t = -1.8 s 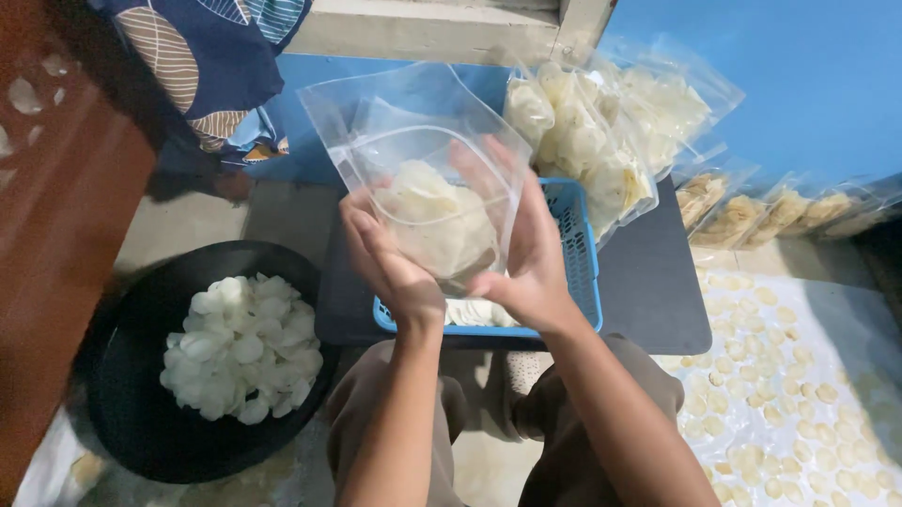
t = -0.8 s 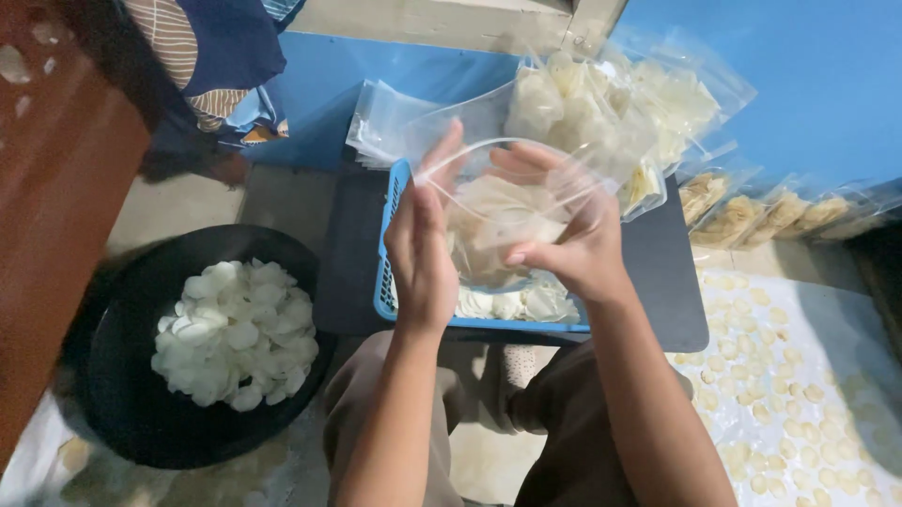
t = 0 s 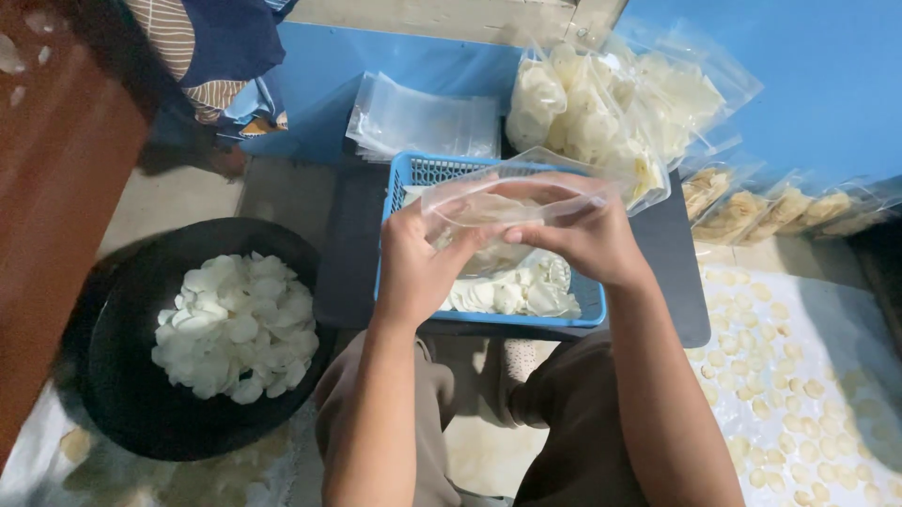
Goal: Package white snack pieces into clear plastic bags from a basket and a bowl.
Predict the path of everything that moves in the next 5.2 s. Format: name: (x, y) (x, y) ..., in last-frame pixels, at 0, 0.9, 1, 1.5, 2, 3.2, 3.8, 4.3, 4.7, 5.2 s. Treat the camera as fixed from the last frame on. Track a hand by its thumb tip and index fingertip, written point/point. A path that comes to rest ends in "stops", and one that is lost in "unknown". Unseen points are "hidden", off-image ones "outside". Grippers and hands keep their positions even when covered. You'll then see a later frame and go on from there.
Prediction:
clear zip bag filled with white chips: (507, 218) (487, 262) (488, 263) (498, 235) (478, 233) (492, 242) (489, 251) (482, 254) stops
round white chip: hidden hidden hidden hidden hidden (567, 194) (506, 244) hidden hidden hidden
left hand: (515, 231)/(491, 191) (511, 287)/(504, 239) (512, 287)/(502, 240) (500, 266)/(483, 210) (474, 262)/(451, 206) (471, 283)/(466, 214) (476, 292)/(479, 223) (483, 291)/(483, 226) (484, 288)/(485, 224) (477, 279)/(479, 221)
right hand: (499, 247)/(504, 190) (507, 282)/(486, 252) (503, 282)/(481, 253) (576, 195)/(563, 182) (496, 282)/(501, 265) (583, 191)/(589, 141) (527, 246)/(515, 245) (495, 252)/(490, 251) (502, 251)/(502, 250) (507, 221)/(492, 240)

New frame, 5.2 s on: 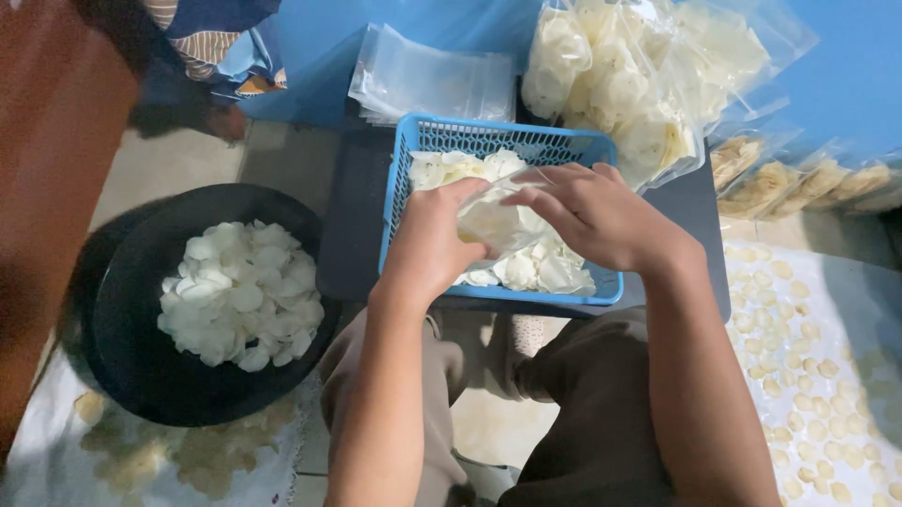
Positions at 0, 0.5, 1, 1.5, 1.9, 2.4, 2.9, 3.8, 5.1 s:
clear zip bag filled with white chips: (498, 220) (494, 218) (489, 218) (511, 201) (507, 203) (514, 206) (511, 210) (511, 208) (520, 202)
left hand: (491, 253)/(494, 190) (487, 254)/(490, 190) (489, 242)/(487, 193) (502, 202)/(487, 136) (521, 189)/(501, 157) (529, 184)/(510, 159) (520, 173)/(504, 167) (520, 170)/(511, 163) (503, 155)/(493, 156)
right hand: (528, 191)/(508, 211) (515, 186)/(504, 216) (504, 213)/(515, 223) (532, 217)/(541, 120) (516, 206)/(534, 139) (526, 166)/(530, 153) (532, 168)/(539, 159) (518, 172)/(531, 168) (537, 155)/(551, 147)

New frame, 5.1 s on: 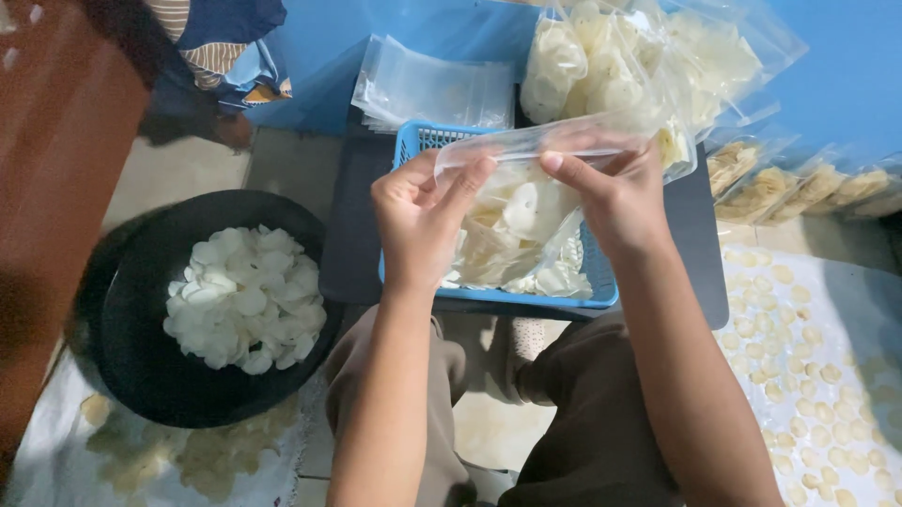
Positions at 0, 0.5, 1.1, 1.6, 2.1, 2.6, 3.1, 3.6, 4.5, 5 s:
clear zip bag filled with white chips: (519, 206) (520, 202) (513, 200) (503, 194) (502, 200) (511, 195) (799, 192) (832, 198) (685, 181) (676, 186)
left hand: (500, 160)/(491, 161) (478, 150)/(489, 159) (496, 160)/(483, 152) (483, 154)/(473, 147) (473, 152)/(468, 149) (429, 149)/(452, 138) (454, 148)/(459, 121) (479, 161)/(477, 132) (506, 188)/(502, 157) (465, 222)/(423, 175)
right hand: (535, 159)/(549, 152) (541, 155)/(553, 150) (539, 147)/(546, 141) (554, 135)/(561, 141) (570, 128)/(568, 134) (499, 276)/(507, 197) (737, 221)/(787, 209) (807, 214)/(835, 217) (647, 234)/(706, 173) (630, 225)/(688, 208)

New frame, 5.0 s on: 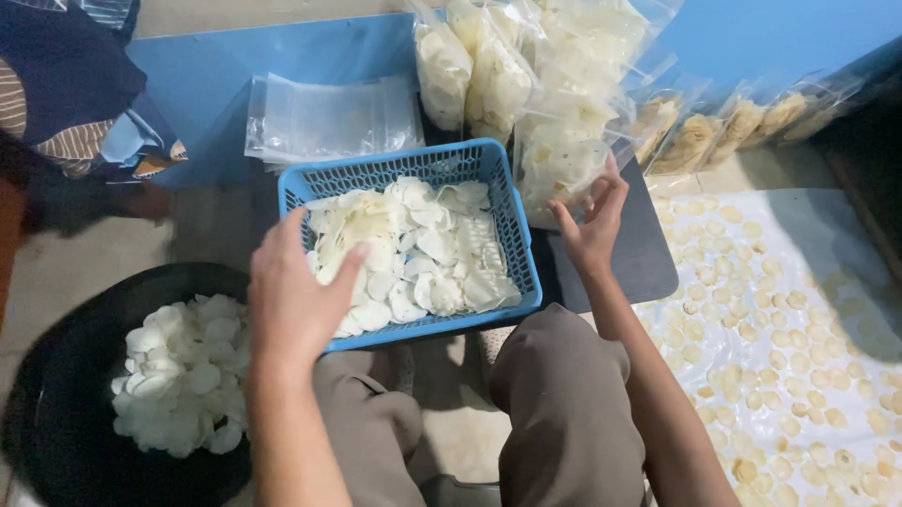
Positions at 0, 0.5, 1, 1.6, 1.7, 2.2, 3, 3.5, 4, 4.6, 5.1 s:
clear zip bag filled with white chips: (567, 162) (598, 201) (654, 241) (647, 142) (643, 136) (628, 123) (543, 208) stops
empty clear zip bag: hidden hidden hidden hidden hidden hidden (296, 106) (296, 106) (382, 82) outside (27, 254)
blue plastic basket: (409, 244) (400, 243) (415, 238) (418, 235) (420, 235) (412, 236) (393, 211) stops
left hand: (356, 254)/(300, 216) (291, 280)/(265, 251) (280, 272)/(280, 242) (292, 262)/(287, 246) (294, 262)/(288, 245) (291, 261)/(283, 246) (296, 247)/(267, 238) (343, 281)/(316, 232) (333, 262)/(311, 208) outside/(19, 250) (120, 243)/(98, 189)
right hand: (547, 204)/(597, 174) (568, 222)/(606, 189) (621, 256)/(654, 206) (584, 168)/(634, 127) (581, 167)/(626, 126) (573, 163)/(613, 117) (652, 187)/(707, 171) (336, 131)/(349, 113) (369, 84)/(382, 79) (182, 209)/(153, 228) (228, 326)/(154, 287)

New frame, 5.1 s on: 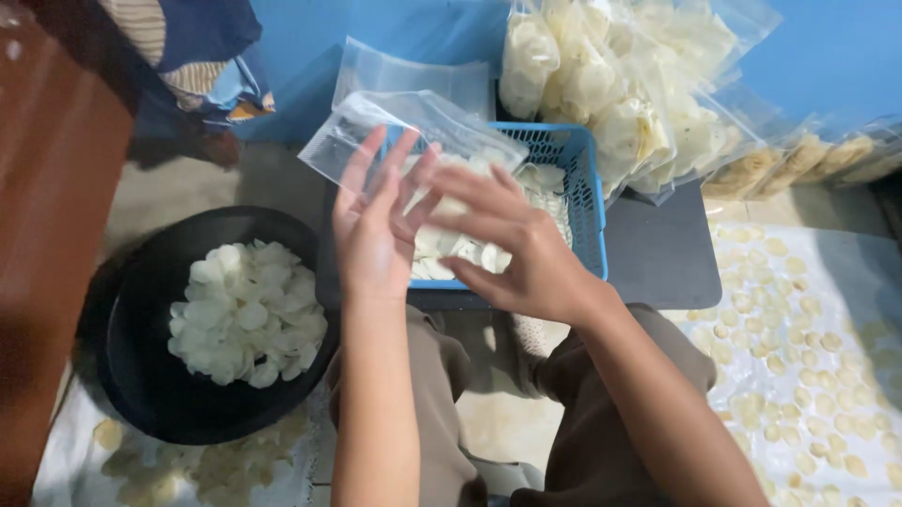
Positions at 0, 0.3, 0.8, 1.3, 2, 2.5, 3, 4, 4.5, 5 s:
empty clear zip bag: (409, 152) (545, 100) (552, 179) (553, 168) (528, 123) (554, 155) (561, 162) (468, 202) (522, 187) (652, 188)
left hand: (392, 171)/(377, 130) (461, 163)/(451, 102) (513, 158)/(494, 134) (508, 182)/(536, 177) (537, 210)/(516, 169) (514, 196)/(510, 149) (505, 205)/(510, 152) (420, 190)/(453, 169) (555, 229)/(494, 190) (636, 282)/(591, 204)
right hand: (452, 253)/(434, 205) (667, 114)/(620, 114) (575, 188)/(575, 146) (529, 231)/(549, 189) (547, 214)/(546, 154) (540, 221)/(540, 164) (592, 201)/(577, 147) (529, 215)/(539, 225) (515, 212)/(503, 158) (574, 154)/(573, 113)

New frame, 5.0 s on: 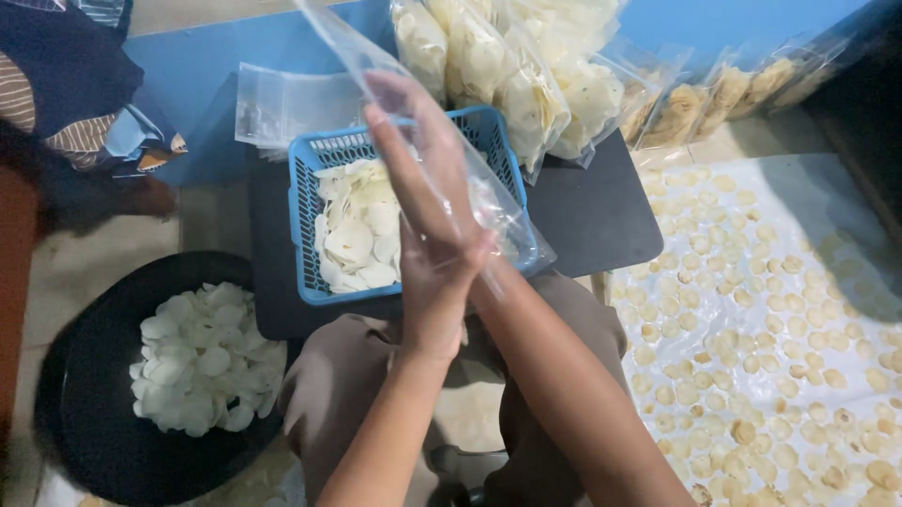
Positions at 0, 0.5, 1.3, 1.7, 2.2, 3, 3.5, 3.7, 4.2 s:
empty clear zip bag: (430, 148) (489, 155) (569, 154) (461, 147) (344, 188) (189, 122) (183, 127) (175, 121) (210, 130)
left hand: (485, 243)/(432, 169) (517, 251)/(482, 181) (606, 290)/(568, 187) (515, 236)/(435, 201) (415, 254)/(298, 124) (277, 177)/(76, 97) (268, 189)/(81, 105) (270, 190)/(76, 103) (295, 194)/(119, 102)
right hand: (368, 129)/(364, 80) (429, 103)/(456, 41) (631, 274)/(651, 201) (576, 219)/(576, 157) (377, 230)/(338, 219) (423, 201)/(429, 209) (440, 247)/(454, 223) (412, 208)/(420, 193) (436, 249)/(434, 228)

